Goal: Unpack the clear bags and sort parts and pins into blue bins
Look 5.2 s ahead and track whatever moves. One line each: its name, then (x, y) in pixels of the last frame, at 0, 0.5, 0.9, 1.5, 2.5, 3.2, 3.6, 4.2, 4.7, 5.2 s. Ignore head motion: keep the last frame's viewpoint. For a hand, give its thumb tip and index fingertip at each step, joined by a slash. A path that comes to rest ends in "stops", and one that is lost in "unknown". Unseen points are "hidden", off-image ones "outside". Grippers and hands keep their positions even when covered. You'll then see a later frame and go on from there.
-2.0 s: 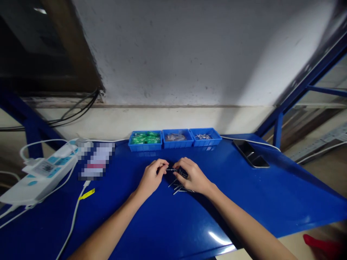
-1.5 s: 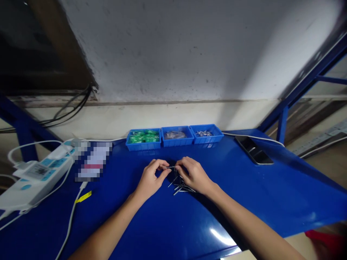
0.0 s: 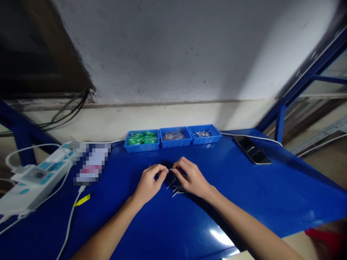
silver metal pin: (170, 170) (172, 170) (210, 129) hidden hidden hidden hidden hidden hidden hidden
silver metal pin: hidden hidden hidden (170, 175) (171, 174) (172, 174) (173, 170) (206, 135) hidden hidden
left hand: (166, 171)/(166, 173) (165, 170)/(166, 175) (171, 184)/(170, 181) (165, 174)/(168, 172) (165, 172)/(165, 180) (167, 175)/(171, 174) (166, 175)/(171, 171) (167, 176)/(173, 170) (166, 177)/(168, 174) (168, 175)/(169, 173)
right hand: (174, 170)/(173, 171) (176, 171)/(173, 171) (205, 141)/(208, 137) (174, 176)/(173, 168) (175, 175)/(175, 176) (176, 172)/(178, 179) (178, 170)/(175, 169) (205, 141)/(206, 139) (178, 169)/(176, 165) (176, 177)/(173, 173)

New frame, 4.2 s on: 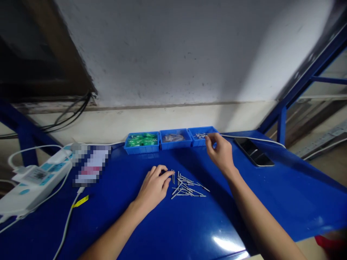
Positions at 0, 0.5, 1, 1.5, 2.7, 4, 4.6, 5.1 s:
left hand: (167, 177)/(173, 172) (166, 178)/(168, 175) (167, 177)/(168, 174) (167, 174)/(168, 175) (166, 174)/(167, 173) (170, 178)/(171, 178) stops
right hand: (204, 142)/(205, 139) (178, 170)/(175, 166) (175, 178)/(172, 175) (176, 173)/(175, 172) (176, 173)/(174, 170) (194, 152)/(190, 157) (183, 173)/(188, 181) (184, 174)/(187, 182)

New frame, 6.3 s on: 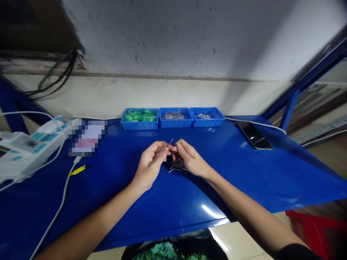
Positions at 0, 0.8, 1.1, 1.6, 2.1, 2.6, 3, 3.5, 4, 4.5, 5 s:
silver metal pin: (170, 143) (170, 141) (170, 142) (171, 143) (175, 150) (173, 148) (174, 151) (172, 149) (169, 149) (170, 149) (172, 145)
left hand: (169, 149)/(170, 148) (168, 147)/(169, 147) (168, 147)/(170, 147) (169, 148)/(171, 148) (166, 152)/(173, 148) (167, 151)/(173, 149) (168, 155)/(171, 149) (165, 151)/(166, 153) (164, 149)/(165, 147) (164, 150)/(165, 155) (163, 148)/(163, 151)
right hand: (177, 144)/(177, 153) (177, 144)/(177, 152) (177, 144)/(177, 152) (177, 143)/(176, 153) (181, 143)/(177, 152) (181, 145)/(176, 152) (180, 143)/(180, 154) (178, 146)/(177, 153) (175, 152)/(175, 155) (175, 152)/(173, 150) (174, 151)/(173, 147)

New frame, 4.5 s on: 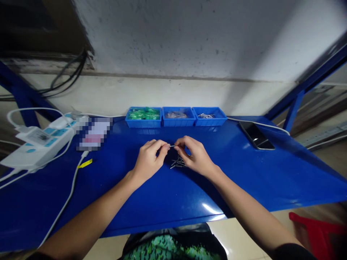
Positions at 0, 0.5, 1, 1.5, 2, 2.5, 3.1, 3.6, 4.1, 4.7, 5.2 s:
silver metal pin: (172, 146) (174, 142) (209, 107) hidden hidden hidden hidden hidden hidden hidden hidden
silver metal pin: hidden hidden hidden (172, 161) (173, 148) (173, 146) (173, 144) (173, 147) (207, 105) hidden hidden
silver metal pin: hidden hidden hidden hidden (170, 164) (170, 164) (170, 164) (170, 164) (170, 164) (168, 153) (168, 146)
left hand: (167, 146)/(167, 151) (166, 145)/(166, 148) (177, 159)/(175, 155) (173, 160)/(172, 160) (170, 147)/(172, 146) (168, 145)/(171, 146) (168, 146)/(169, 146) (168, 147)/(169, 147) (170, 163)/(169, 160) (164, 147)/(161, 156) (162, 145)/(162, 150)
right hand: (177, 148)/(175, 147) (176, 147)/(176, 144) (213, 117)/(215, 112) (181, 142)/(178, 142) (178, 150)/(176, 149) (177, 147)/(176, 148) (177, 146)/(176, 147) (177, 146)/(177, 148) (209, 113)/(209, 112) (173, 151)/(172, 150) (173, 149)/(173, 148)

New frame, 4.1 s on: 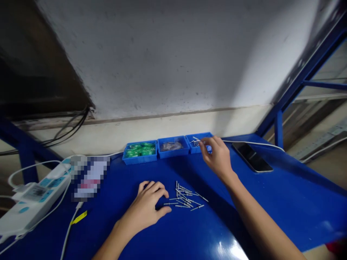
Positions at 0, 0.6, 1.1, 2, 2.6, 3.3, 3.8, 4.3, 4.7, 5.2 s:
silver metal pin: (170, 204) (167, 191) (166, 183) hidden hidden hidden hidden hidden hidden hidden
left hand: (170, 205)/(168, 201) (162, 186)/(161, 196) (160, 185)/(161, 190) (171, 189)/(173, 188) (169, 180)/(168, 189) (168, 180)/(168, 188) (168, 183)/(169, 190) (168, 182)/(169, 189) (166, 180)/(168, 189) (169, 183)/(171, 190)
right hand: (200, 148)/(201, 146) (172, 190)/(171, 189) (171, 189)/(172, 187) (182, 186)/(180, 183) (173, 183)/(177, 184) (177, 187)/(177, 186) (189, 207)/(182, 194) (187, 259)/(177, 252) (180, 183)/(178, 185) (180, 186)/(181, 190)

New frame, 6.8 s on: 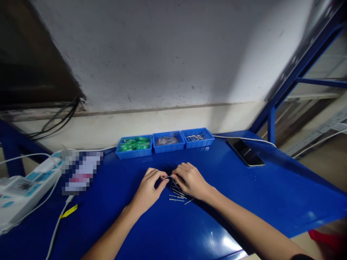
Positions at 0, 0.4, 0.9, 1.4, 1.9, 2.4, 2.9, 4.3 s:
left hand: (166, 178)/(167, 179) (161, 175)/(162, 181) (160, 173)/(158, 184) (172, 185)/(169, 185) (165, 179)/(166, 181) (164, 177)/(166, 181) (166, 179)/(166, 183) (163, 177)/(163, 184)
right hand: (172, 176)/(173, 177) (173, 176)/(172, 177) (169, 180)/(169, 180) (194, 151)/(194, 150) (174, 180)/(174, 177) (174, 173)/(175, 176) (174, 175)/(175, 179) (172, 180)/(173, 180)

